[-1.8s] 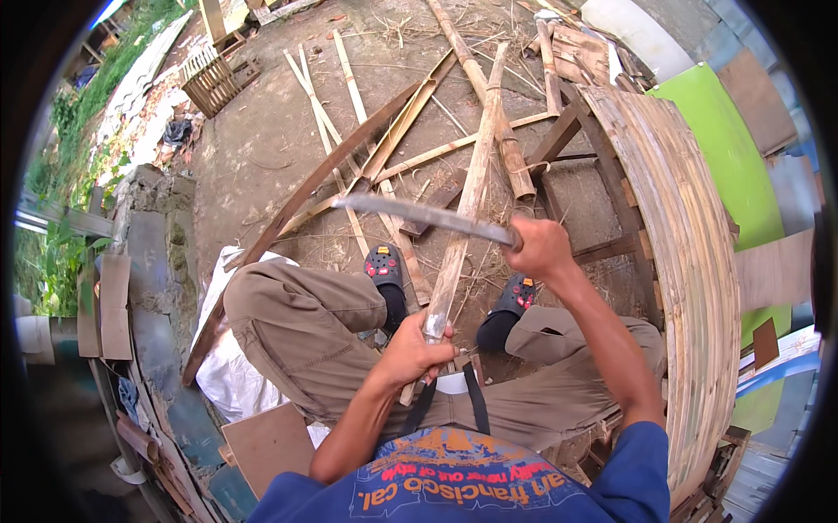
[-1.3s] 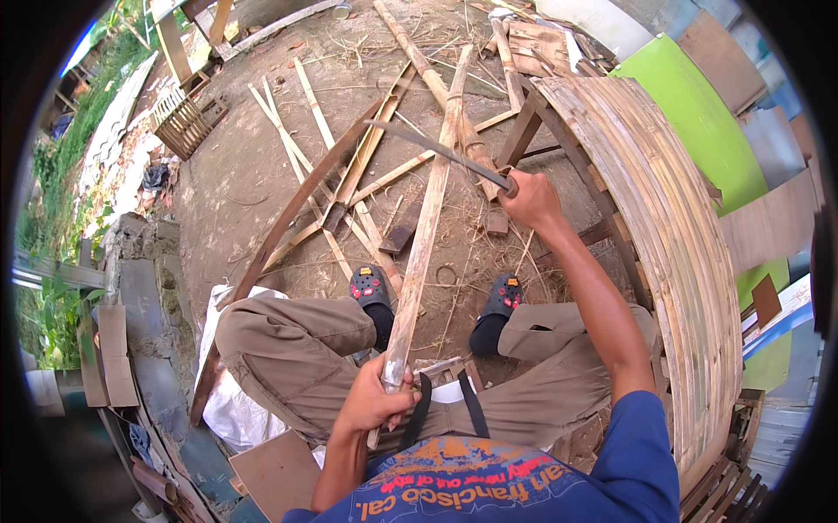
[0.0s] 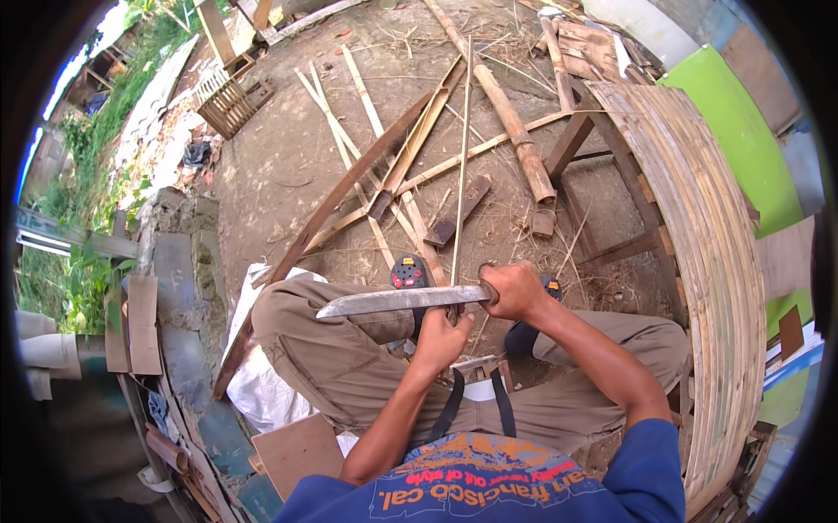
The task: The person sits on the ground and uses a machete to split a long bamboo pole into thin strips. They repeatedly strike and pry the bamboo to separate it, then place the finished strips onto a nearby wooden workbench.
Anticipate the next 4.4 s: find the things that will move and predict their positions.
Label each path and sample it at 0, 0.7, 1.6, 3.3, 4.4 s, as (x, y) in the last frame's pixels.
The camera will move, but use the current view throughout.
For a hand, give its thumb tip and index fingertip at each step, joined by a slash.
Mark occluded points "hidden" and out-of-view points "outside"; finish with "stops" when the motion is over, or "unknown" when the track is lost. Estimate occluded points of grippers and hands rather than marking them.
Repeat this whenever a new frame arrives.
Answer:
machete: (416, 298) (410, 299) (443, 240) (457, 215) (469, 200)
flat split bamboo strip: (462, 183) (486, 188) (502, 196) (485, 209) (497, 206)
left hand: (473, 312)/(465, 300) (480, 316)/(472, 310) (471, 343)/(475, 303) (467, 325)/(457, 304) (454, 350)/(443, 322)
right hand: (483, 295)/(490, 285) (487, 301)/(497, 291) (515, 256)/(524, 249) (515, 257)/(522, 249) (540, 215)/(550, 207)

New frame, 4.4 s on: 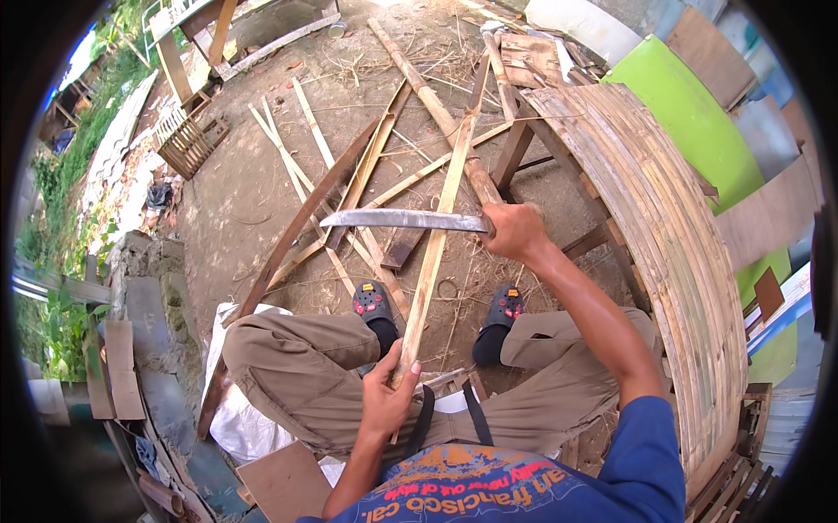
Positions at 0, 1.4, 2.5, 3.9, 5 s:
machete: (416, 220) (435, 225) (432, 212) (454, 214) (449, 236)
flat split bamboo strip: (441, 222) (452, 227) (414, 237) (341, 124) (342, 182)
left hand: (416, 364)/(403, 339) (412, 375)/(402, 353) (371, 405)/(358, 380) (228, 119)/(229, 132) (332, 172)/(331, 185)
right hand: (487, 225)/(496, 216) (490, 249)/(497, 239) (489, 217)/(495, 209) (482, 257)/(493, 257) (463, 267)/(472, 271)

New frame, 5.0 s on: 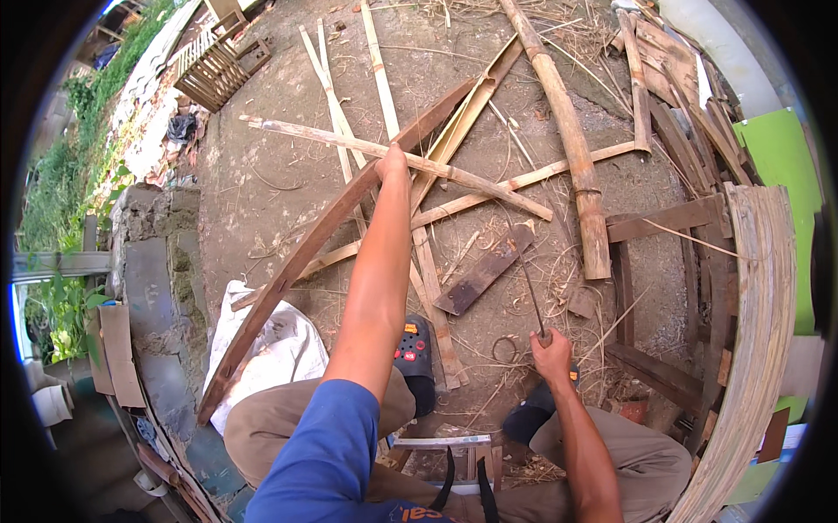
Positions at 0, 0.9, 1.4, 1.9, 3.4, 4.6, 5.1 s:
machete: (529, 284) (565, 206) (559, 282) (494, 309) (498, 336) (484, 301) (452, 296)
flat split bamboo strip: (406, 158) (385, 60) (410, 137) (293, 203) (278, 279) (232, 321) (240, 496)
short dark wooden block: (486, 269) (486, 269) (486, 269) (486, 269) (496, 281) (508, 290) (508, 290)
left hand: (395, 143)/(391, 157) (430, 99)/(398, 92) (478, 194)/(445, 187) (312, 169)/(341, 141) (327, 280)/(349, 243) (87, 345)/(241, 265) outside/(273, 420)
right hand: (532, 333)/(540, 337) (537, 278)/(542, 286) (522, 356)/(527, 367) (480, 335)/(492, 344) (478, 363)/(481, 362) (464, 368)/(472, 361) (439, 373)/(452, 374)

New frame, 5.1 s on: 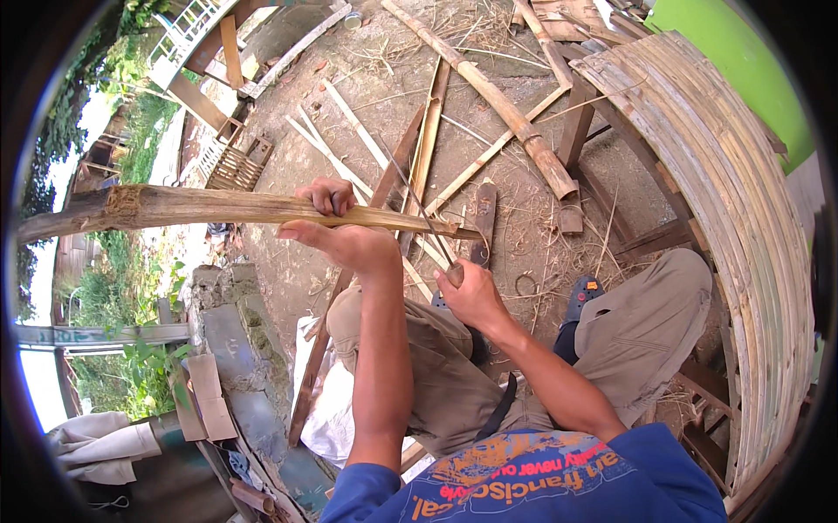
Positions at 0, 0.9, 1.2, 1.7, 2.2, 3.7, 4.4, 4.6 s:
machete: (424, 218) (430, 216) (446, 224) (403, 230) (447, 232) (442, 222) (465, 235) (481, 245)
flat split bamboo strip: (308, 212) (318, 228) (320, 220) (308, 245) (314, 232) (314, 240) (310, 228) (308, 222)
left hand: (267, 235)/(322, 203) (277, 259)/(332, 222) (277, 251)/(331, 213) (256, 276)/(305, 241) (263, 268)/(315, 232) (258, 276)/(322, 236) (240, 260)/(295, 227) (241, 250)/(295, 221)
right hand: (437, 269)/(451, 274) (457, 273)/(465, 277) (464, 274)/(472, 274) (433, 287)/(448, 289) (461, 275)/(469, 278) (466, 272)/(470, 273) (480, 279)/(489, 277) (480, 286)/(488, 285)

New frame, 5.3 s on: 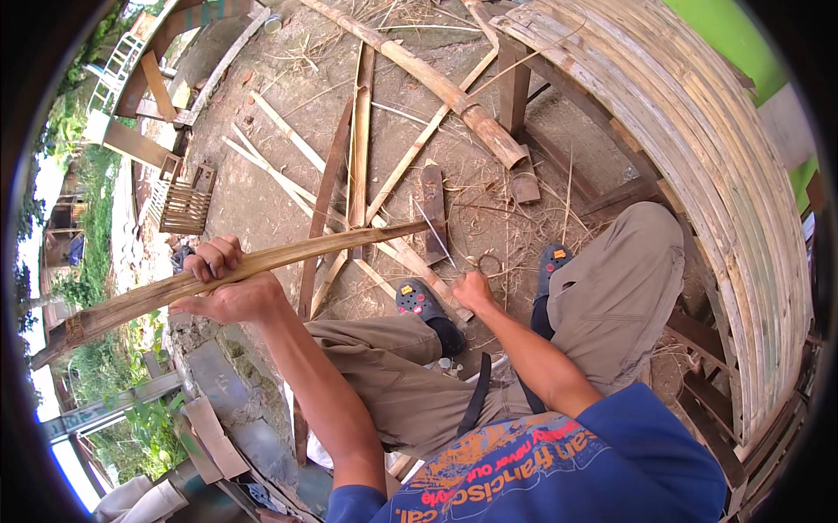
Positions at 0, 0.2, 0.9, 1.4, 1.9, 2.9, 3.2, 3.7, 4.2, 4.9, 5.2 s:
machete: (437, 238) (365, 240) (402, 234) (442, 244) (453, 246) (338, 216) (427, 230) (365, 238) (349, 241) (372, 241) (407, 243)
flat split bamboo strip: (229, 269) (223, 270) (222, 248) (219, 244) (220, 203) (221, 216) (224, 225) (220, 235) (218, 233) (220, 226) (219, 224)
left hand: (167, 318)/(209, 277) (165, 312)/(207, 275) (166, 287)/(214, 252) (166, 279)/(212, 244) (166, 220)/(214, 190) (202, 214)/(225, 185) (208, 233)/(239, 203) (192, 258)/(220, 213) (199, 252)/(222, 212) (196, 247)/(228, 203) (193, 249)/(229, 207)
right hand: (453, 284)/(462, 281) (402, 282)/(411, 281) (433, 285)/(439, 281) (460, 286)/(469, 284) (467, 287)/(475, 285) (369, 275)/(385, 260) (423, 275)/(436, 270) (391, 296)/(404, 288) (388, 303)/(398, 290) (391, 301)/(404, 291) (415, 296)/(432, 288)

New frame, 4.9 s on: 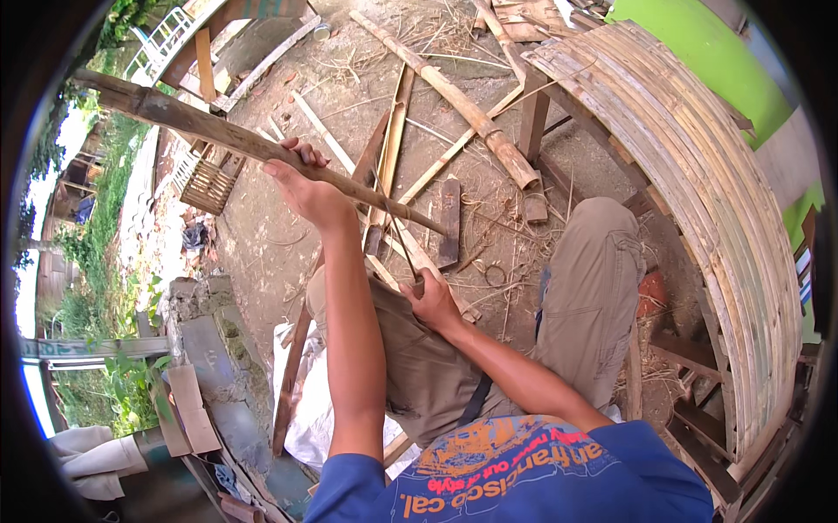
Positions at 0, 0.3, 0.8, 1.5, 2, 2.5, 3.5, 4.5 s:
machete: (397, 229) (427, 239) (396, 226) (410, 246) (387, 238) (446, 245) (386, 213) (453, 256)
flat split bamboo strip: (285, 158) (286, 157) (291, 151) (280, 166) (278, 177) (287, 161) (297, 172) (273, 181)
left hand: (261, 167)/(296, 144) (257, 168)/(297, 147) (256, 161)/(299, 143) (248, 171)/(283, 156) (246, 184)/(277, 165) (240, 171)/(293, 153) (238, 179)/(303, 169) (224, 188)/(280, 173)
right hand: (405, 287)/(418, 282) (427, 288)/(443, 285) (407, 283)/(421, 276) (420, 290)/(429, 285) (411, 291)/(425, 285) (438, 284)/(452, 287) (397, 269)/(418, 274) (453, 288)/(464, 292)

